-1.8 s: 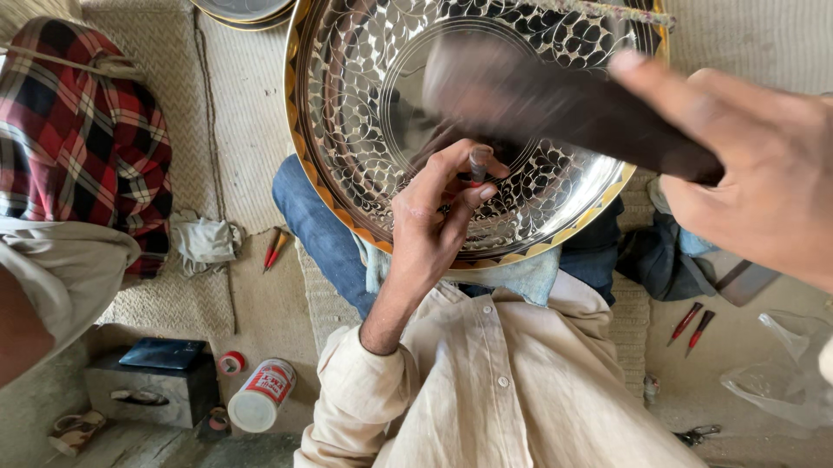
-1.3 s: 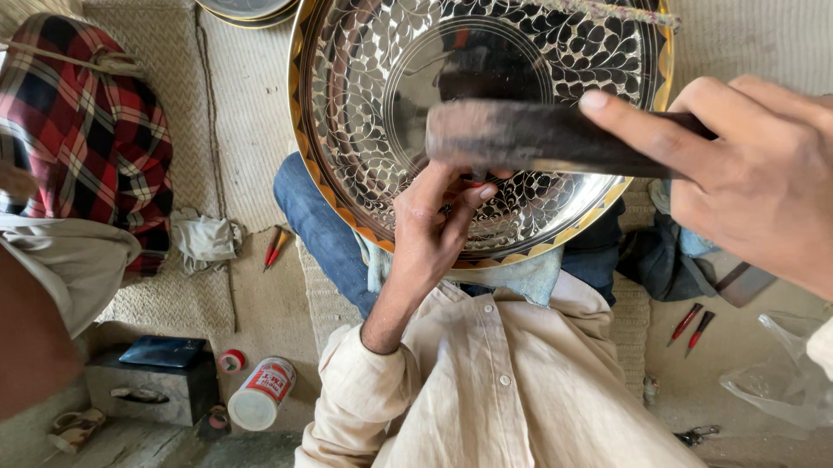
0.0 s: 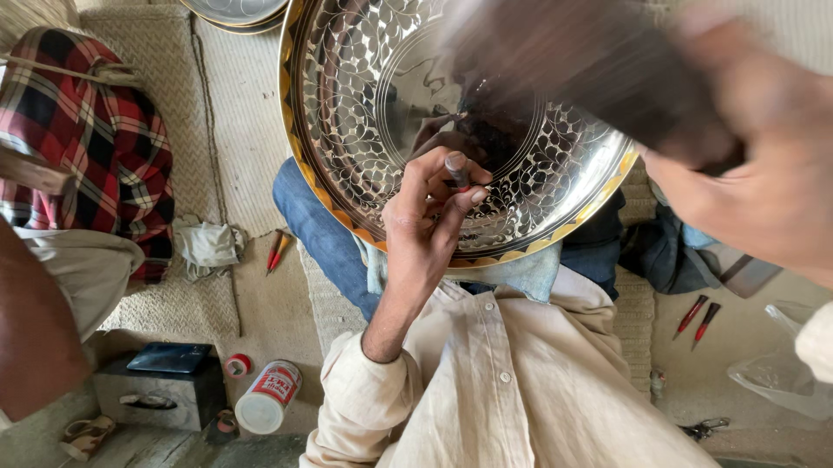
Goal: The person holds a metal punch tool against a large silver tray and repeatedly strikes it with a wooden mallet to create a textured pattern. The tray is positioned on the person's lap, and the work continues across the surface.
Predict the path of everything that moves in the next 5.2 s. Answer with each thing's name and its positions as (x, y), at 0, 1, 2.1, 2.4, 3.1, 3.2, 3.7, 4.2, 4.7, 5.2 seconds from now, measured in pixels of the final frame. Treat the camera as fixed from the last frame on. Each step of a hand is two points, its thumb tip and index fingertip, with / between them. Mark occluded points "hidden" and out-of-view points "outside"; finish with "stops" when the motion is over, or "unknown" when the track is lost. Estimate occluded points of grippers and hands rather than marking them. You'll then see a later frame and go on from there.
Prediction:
metal punch with red band: (459, 174) (465, 172) (462, 179) (462, 188) (471, 180) (474, 179) (481, 179) stops
dark wooden mallet: (599, 72) (567, 87) (548, 130) (547, 134) (722, 158) (718, 123) (592, 119) (556, 125) (562, 110) (579, 101)
left hand: (475, 189)/(458, 154) (480, 189)/(467, 153) (477, 188)/(471, 157) (474, 188)/(465, 163) (488, 197)/(463, 151) (487, 200)/(470, 156) (495, 197)/(480, 153) (494, 197)/(479, 154) (495, 195)/(485, 151) (493, 195)/(488, 152)
right hand: (648, 143)/(621, 64) (663, 152)/(584, 81) (663, 136)/(585, 75) (671, 125)/(589, 62) (599, 209)/(660, 166) (616, 212)/(660, 185) (670, 161)/(697, 61) (663, 160)/(594, 92) (670, 151)/(602, 70) (675, 155)/(617, 56)

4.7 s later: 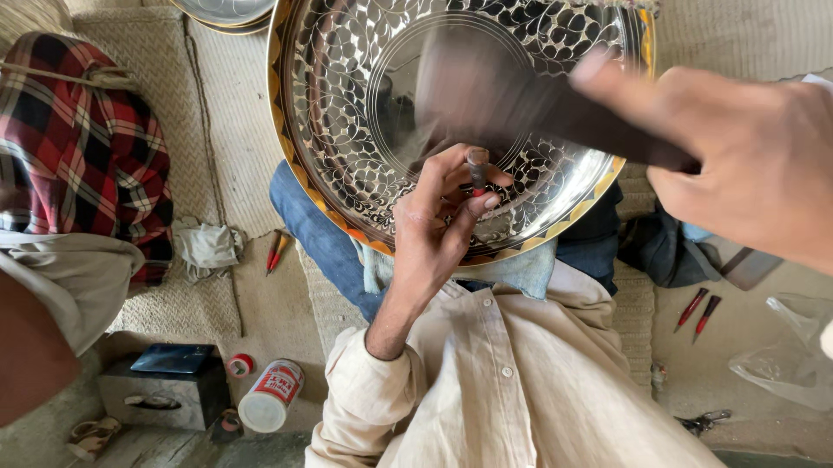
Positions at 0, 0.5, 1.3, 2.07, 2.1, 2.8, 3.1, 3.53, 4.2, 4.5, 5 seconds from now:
dark wooden mallet: (553, 109) (569, 100) (645, 46) (562, 109) (575, 85) (564, 90) (558, 130) (575, 104) (572, 135) (607, 112) (598, 126)
left hand: (490, 195)/(478, 153) (488, 196)/(481, 154) (484, 194)/(475, 156) (486, 189)/(475, 157) (484, 189)/(468, 153) (487, 189)/(476, 152) (487, 188)/(480, 158) (487, 188)/(480, 149) (492, 190)/(493, 154) (502, 199)/(488, 152) (507, 199)/(497, 145)
right hand: (664, 148)/(592, 68) (669, 152)/(606, 54) (653, 142)/(623, 38) (668, 144)/(635, 72) (664, 142)/(642, 51) (658, 141)/(599, 46) (673, 126)/(586, 89) (673, 135)/(604, 63) (690, 158)/(605, 102) (687, 160)/(658, 74) (693, 177)/(662, 102)

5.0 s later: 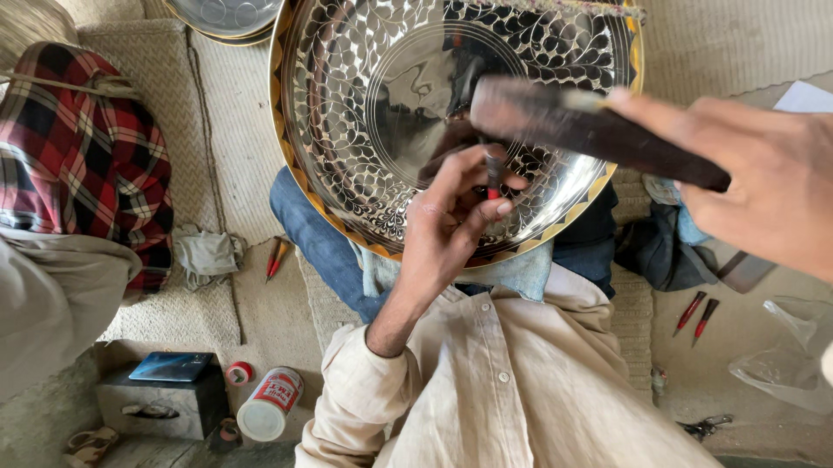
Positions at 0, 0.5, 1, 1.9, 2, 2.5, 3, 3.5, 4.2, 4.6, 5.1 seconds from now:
dark wooden mallet: (596, 130) (585, 132) (582, 102) (588, 114) (577, 136) (583, 102) (574, 131) (668, 30) (581, 101) (573, 118) (586, 90)
left hand: (506, 202)/(497, 148) (504, 194)/(492, 151) (503, 198)/(496, 152) (504, 203)/(493, 158) (508, 204)/(495, 161) (493, 194)/(469, 159) (502, 195)/(484, 162) (504, 200)/(481, 162) (501, 194)/(486, 156) stops
right hand: (690, 180)/(658, 106) (691, 165)/(626, 72) (685, 152)/(623, 60) (680, 161)/(621, 54) (689, 157)/(596, 100) (692, 132)/(614, 58) (704, 148)/(637, 96) (681, 119)/outside (701, 142)/(620, 59) (701, 143)/(605, 69) (698, 131)/(626, 44)

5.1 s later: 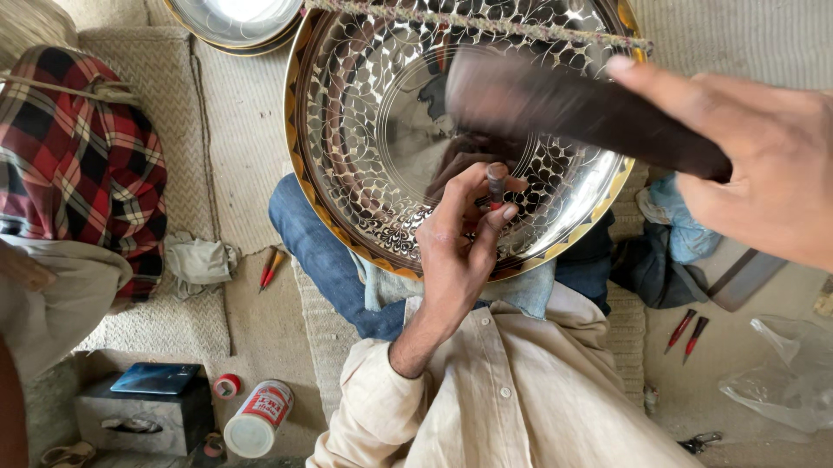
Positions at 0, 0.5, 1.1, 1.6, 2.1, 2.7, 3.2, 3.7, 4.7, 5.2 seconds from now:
metal punch with red band: (496, 190) (453, 184) (555, 222) (556, 235) (560, 237) (554, 237) (562, 240) (557, 199) (563, 263) (561, 266)
dark wooden mallet: (586, 112) (627, 120) (746, 262) (643, 263) (716, 258) (648, 255) (683, 254) (714, 240) (701, 342) (701, 340)
left hand: (504, 208)/(496, 170) (479, 195)/(456, 156) (537, 236)/(585, 206) (532, 248)/(586, 223) (531, 241)/(589, 228) (536, 250)/(587, 236) (535, 249)/(594, 235) (542, 211)/(585, 179) (532, 268)/(604, 271) (524, 269)/(594, 278)
right hand: (689, 154)/(624, 71) (665, 203)/(695, 103) (646, 296)/(706, 277) (653, 305)/(732, 294) (672, 295)/(715, 258) (689, 293)/(739, 246) (704, 296)/(728, 248) (658, 279)/(727, 238) (637, 309)/(698, 304) (646, 300)/(713, 301)

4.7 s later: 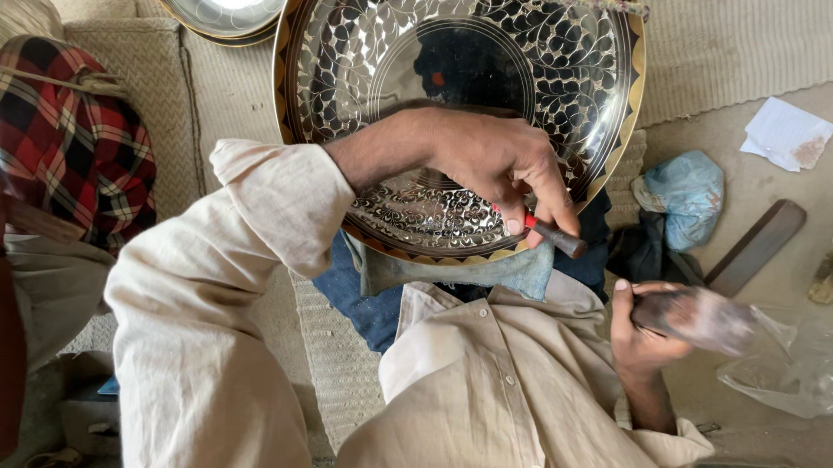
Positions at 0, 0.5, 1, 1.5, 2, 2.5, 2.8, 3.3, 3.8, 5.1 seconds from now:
large engraved silver tray with gold rim: (458, 91) (458, 91) (458, 91) (458, 91) (458, 91) (458, 91) (458, 91) (438, 113) (424, 129) (453, 85)
metal punch with red band: (547, 231) (545, 235) (540, 233) (544, 234) (552, 233) (553, 173) (419, 195) (344, 174) (334, 205) hidden
dark wooden mallet: (690, 319) (688, 312) (624, 270) (681, 303) (718, 305) (735, 320) (726, 197) (626, 158) (653, 136) hidden
left hand: (516, 239)/(587, 237) (508, 240)/(577, 245) (506, 243)/(577, 246) (509, 239)/(578, 248) (519, 237)/(588, 233) (532, 182)/(587, 155) (443, 206)/(421, 178) (346, 161)/(348, 145) (345, 204)/(310, 176) unknown
right hand: (625, 289)/(686, 281) (633, 276)/(698, 271) (637, 279)/(680, 277) (645, 288)/(676, 268) (645, 277)/(708, 275) (622, 274)/(714, 253) (623, 219)/(683, 164) (552, 232)/(589, 195) (577, 209)/(610, 171) outside

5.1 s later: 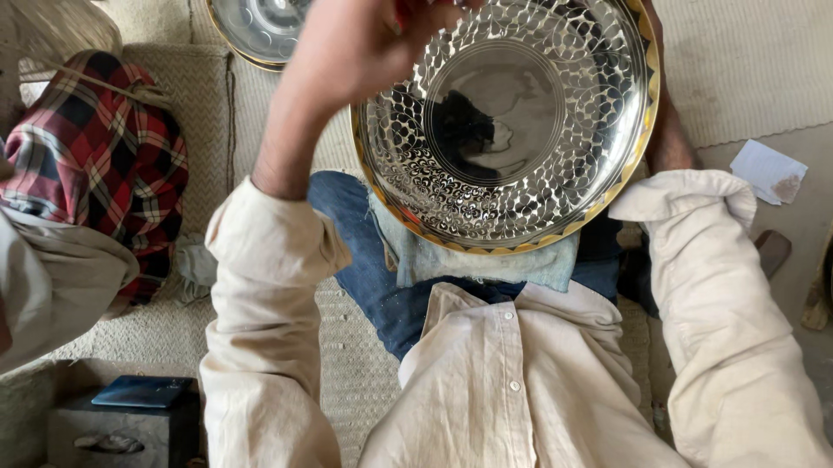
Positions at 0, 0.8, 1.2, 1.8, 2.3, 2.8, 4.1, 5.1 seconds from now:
large engraved silver tray with gold rim: (502, 104) (518, 117) (515, 122) (513, 120) (511, 121) (518, 111) (517, 89) (517, 89)
metal punch with red band: hidden (401, 23) (396, 25) (389, 29) (383, 32) (393, 18) (454, 160) (454, 159)
dark wooden mallet: hidden (676, 88) (678, 94) (682, 105) (685, 115) (695, 82) (565, 132) (534, 97)
right hand: (616, 49)/(637, 16) (653, 119)/(683, 113) (617, 145)/(627, 119) (608, 180)/(617, 159) (646, 136)/(656, 118) (659, 86)/(688, 62) (607, 178)/(595, 106) (616, 153)/(550, 86)

